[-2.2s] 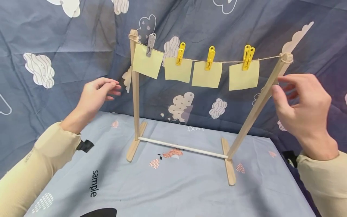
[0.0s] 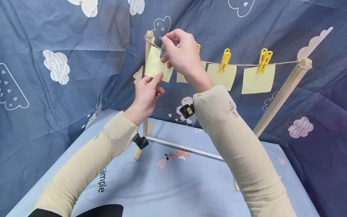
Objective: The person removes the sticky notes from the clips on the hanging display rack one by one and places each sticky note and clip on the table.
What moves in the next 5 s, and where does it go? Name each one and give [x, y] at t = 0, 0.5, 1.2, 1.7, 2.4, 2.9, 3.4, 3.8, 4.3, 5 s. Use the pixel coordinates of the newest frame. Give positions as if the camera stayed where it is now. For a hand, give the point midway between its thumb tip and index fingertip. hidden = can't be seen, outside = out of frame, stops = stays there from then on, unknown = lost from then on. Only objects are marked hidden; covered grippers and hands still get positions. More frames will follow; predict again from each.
yellow sticky note: [158, 64] [158, 65] [158, 65] [159, 65] [159, 66] [160, 67] [160, 68] [159, 68] [158, 71] [158, 83]
gray clothespin: [164, 48] [162, 49] [162, 49] [162, 50] [165, 48] [168, 43] [168, 43] [172, 47] [190, 52] [231, 80]
left hand: [167, 76] [167, 76] [167, 75] [167, 75] [167, 76] [167, 77] [168, 79] [167, 79] [165, 82] [163, 94]
right hand: [167, 39] [167, 41] [167, 40] [169, 38] [171, 35] [175, 31] [175, 30] [180, 34] [200, 39] [244, 76]

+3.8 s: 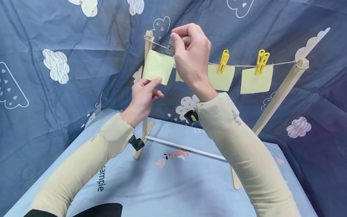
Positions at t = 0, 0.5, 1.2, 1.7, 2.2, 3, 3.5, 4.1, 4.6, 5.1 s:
yellow sticky note: [158, 68] [158, 71] [159, 83] [163, 104] [156, 120] [150, 135] [154, 141] [156, 154] [155, 161] [152, 163]
gray clothespin: [171, 46] [190, 51] [235, 79] [252, 106] [260, 134] [256, 153] [243, 154] [233, 162] [228, 169] [225, 174]
left hand: [166, 78] [164, 81] [162, 93] [165, 110] [158, 127] [152, 140] [154, 144] [155, 156] [154, 161] [151, 163]
right hand: [179, 33] [199, 38] [242, 74] [257, 106] [269, 133] [260, 152] [245, 154] [232, 162] [229, 168] [226, 173]

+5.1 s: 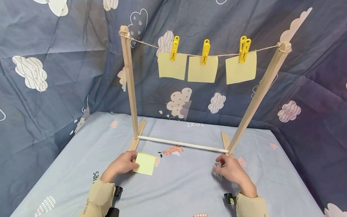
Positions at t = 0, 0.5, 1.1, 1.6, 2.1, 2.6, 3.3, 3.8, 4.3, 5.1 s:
gray clothespin: [218, 168] [217, 176] [216, 178] stops
left hand: [144, 164] [144, 162] [146, 164] [144, 163] [147, 162] [151, 150] [144, 100] [165, 84] [172, 74] [172, 72]
right hand: [220, 165] [219, 170] [219, 172] [224, 169] [232, 162] [235, 148] [222, 79] [192, 46] [185, 38] [177, 37]

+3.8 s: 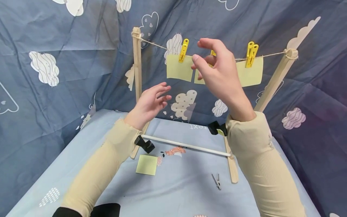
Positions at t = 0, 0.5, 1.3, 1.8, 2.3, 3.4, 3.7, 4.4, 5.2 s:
yellow sticky note: [179, 68] [179, 68] [178, 70] [178, 71] [177, 72] [177, 73] [176, 73] [171, 74] [157, 94]
yellow clothespin: [183, 51] [183, 51] [183, 53] [183, 53] [183, 54] [186, 47] [186, 46] [188, 43] [217, 62]
left hand: [172, 85] [180, 75] [179, 73] [179, 74] [179, 75] [177, 76] [177, 78] [170, 81] [158, 96]
right hand: [201, 49] [194, 41] [187, 40] [185, 47] [185, 50] [189, 40] [190, 39] [194, 36] [226, 58]

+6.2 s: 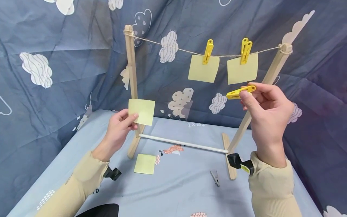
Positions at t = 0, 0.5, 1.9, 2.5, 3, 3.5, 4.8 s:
yellow sticky note: [142, 112] [140, 117] [137, 146] [133, 164] [130, 169] stops
yellow clothespin: [241, 92] [247, 109] [240, 144] [221, 162] [210, 175] [209, 180] [208, 184]
left hand: [144, 114] [142, 119] [141, 144] [139, 159] [137, 165] [136, 166] [134, 163]
right hand: [251, 88] [259, 104] [245, 143] [222, 163] [213, 176] [211, 184] [210, 179]

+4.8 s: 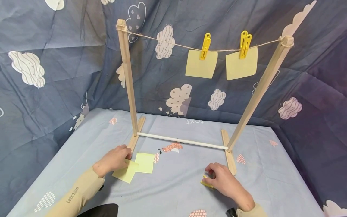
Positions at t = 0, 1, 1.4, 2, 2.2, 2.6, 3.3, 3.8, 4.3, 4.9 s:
left hand: [132, 162] [143, 148] [161, 122] [180, 85] [185, 81] [194, 71] [204, 72] [203, 72] [202, 73] [201, 75]
right hand: [209, 177] [224, 139] [233, 95] [220, 43] [217, 39] [214, 36] [209, 39] [208, 42] [208, 41] [214, 35]

